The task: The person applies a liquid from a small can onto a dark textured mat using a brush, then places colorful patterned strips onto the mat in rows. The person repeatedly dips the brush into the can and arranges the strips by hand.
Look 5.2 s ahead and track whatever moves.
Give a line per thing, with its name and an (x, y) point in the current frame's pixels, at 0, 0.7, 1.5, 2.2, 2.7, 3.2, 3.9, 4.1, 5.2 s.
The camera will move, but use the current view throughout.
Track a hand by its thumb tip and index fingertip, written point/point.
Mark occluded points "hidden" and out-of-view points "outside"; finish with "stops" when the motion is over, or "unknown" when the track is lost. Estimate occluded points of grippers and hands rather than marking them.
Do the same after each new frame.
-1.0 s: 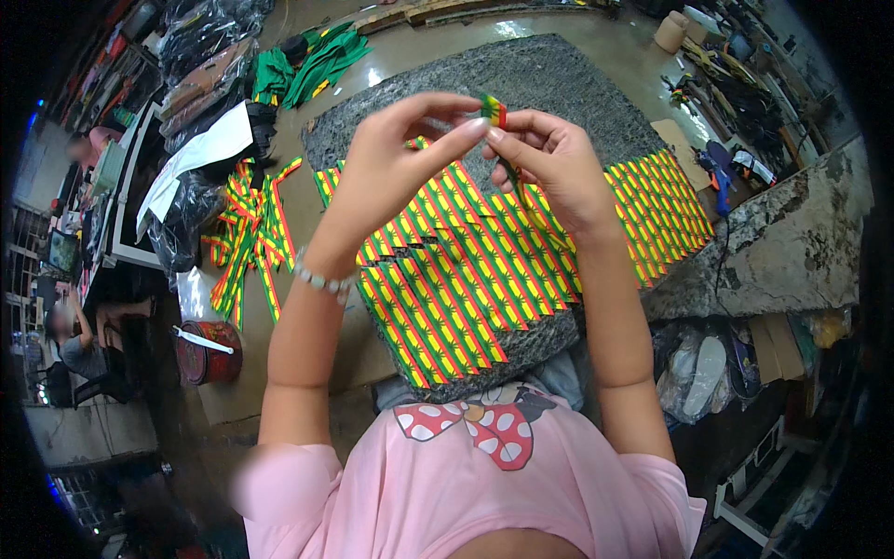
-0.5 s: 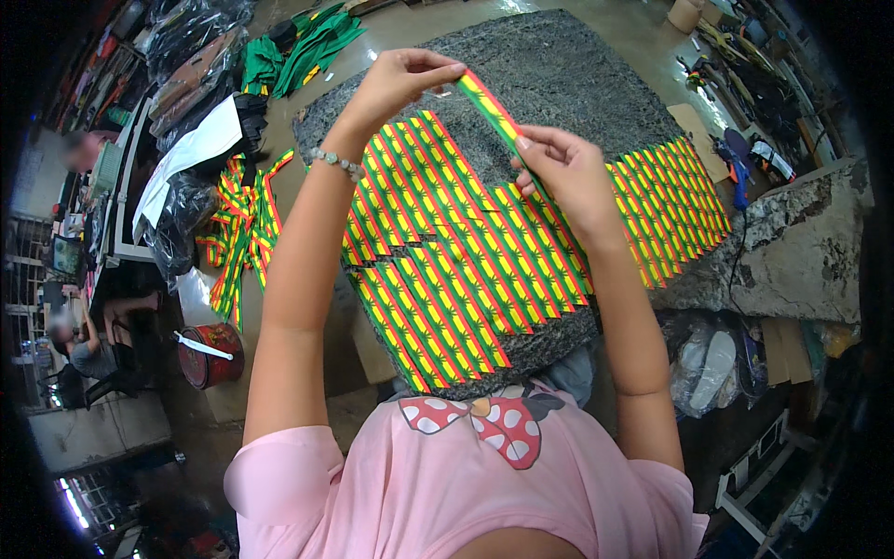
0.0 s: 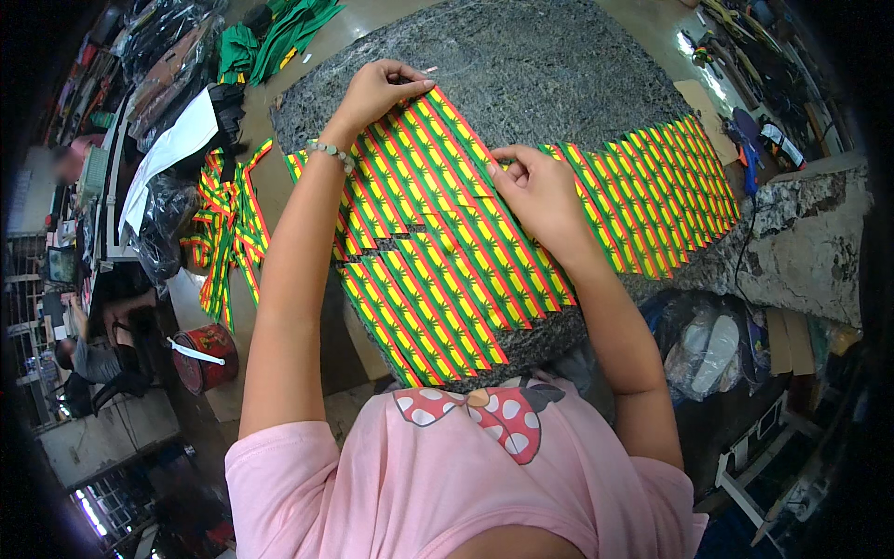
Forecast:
red, yellow and green patterned strip: hidden hidden hidden hidden (214, 173) (439, 255) (486, 128) (486, 133) (475, 128)
left hand: (429, 87)/(419, 85) (433, 86)/(422, 84) (293, 135)/(291, 123) (257, 189)/(251, 195) (221, 187)/(212, 180) (418, 257)/(413, 247) (445, 77)/(430, 77) (446, 80)/(429, 80) (428, 66)/(410, 54)
right hand: (495, 170)/(498, 157) (489, 170)/(495, 158) (499, 160)/(509, 149) (549, 198)/(544, 192) (461, 197)/(467, 181) (471, 241)/(465, 213) (516, 159)/(516, 150) stops

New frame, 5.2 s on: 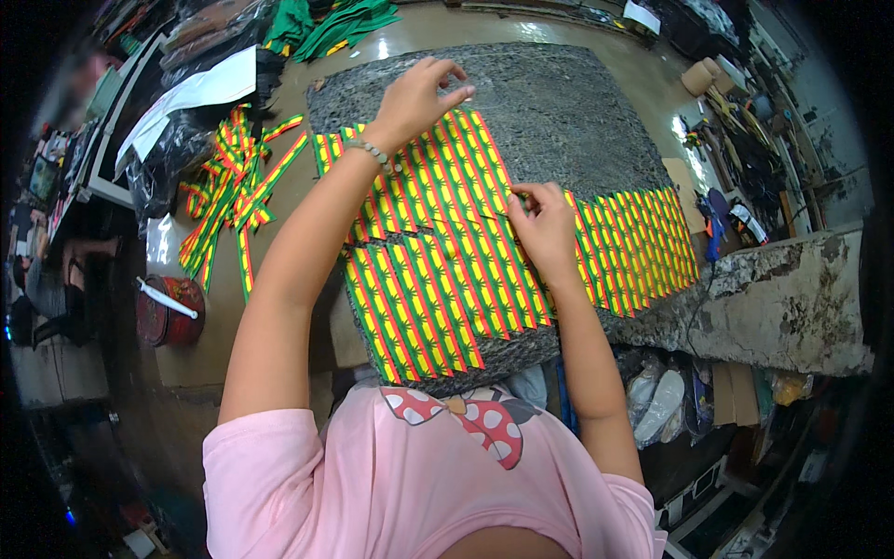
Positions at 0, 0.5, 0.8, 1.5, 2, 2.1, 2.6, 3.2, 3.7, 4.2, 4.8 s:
white toothbrush: (169, 300) (169, 300) (169, 300) (169, 300) (169, 300) (169, 300) (169, 300) (169, 300) (173, 212) outside (475, 223)
small red glue can: (173, 314) (173, 314) (173, 314) (173, 314) (173, 314) (173, 314) (173, 314) (173, 314) (177, 308) (284, 277) (279, 279)
round dark red can lid: (152, 312) (152, 312) (152, 312) (152, 312) (152, 312) (152, 312) (152, 312) (152, 312) (153, 305) (263, 276) (266, 273)
left hand: (467, 96)/(454, 80) (325, 212)/(342, 194) (354, 229)/(377, 209) (386, 214)/(410, 197) (411, 207)/(441, 190) (412, 207)/(444, 189) (475, 202)/(499, 180) (112, 354)/(106, 354) (174, 307)/(135, 300) (290, 299)/(237, 265) (296, 285)/(253, 248)
right hand: (514, 196)/(518, 187) (589, 213)/(587, 204) (614, 280)/(612, 270) (605, 282)/(602, 277) (605, 283)/(602, 276) (605, 283)/(602, 276) (606, 283)/(604, 276) (253, 282)/(263, 255) (200, 256)/(214, 259) outside (499, 266)/(453, 303)

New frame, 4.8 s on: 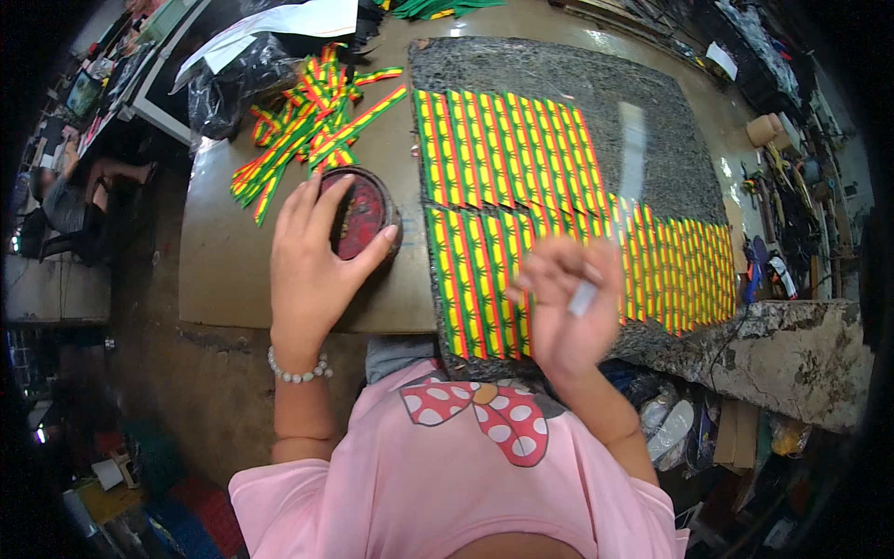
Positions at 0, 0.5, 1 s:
white toothbrush: (622, 210) (427, 162) (373, 211)
small red glue can: (363, 224) (346, 230) (345, 230)
round dark red can lid: (351, 214) (273, 201) (232, 247)
left hand: (382, 234)/(341, 184) (211, 201)/(239, 202) (250, 270)/(203, 247)
right hand: (618, 256)/(571, 282) (390, 217)/(412, 214) (443, 214)/(403, 199)

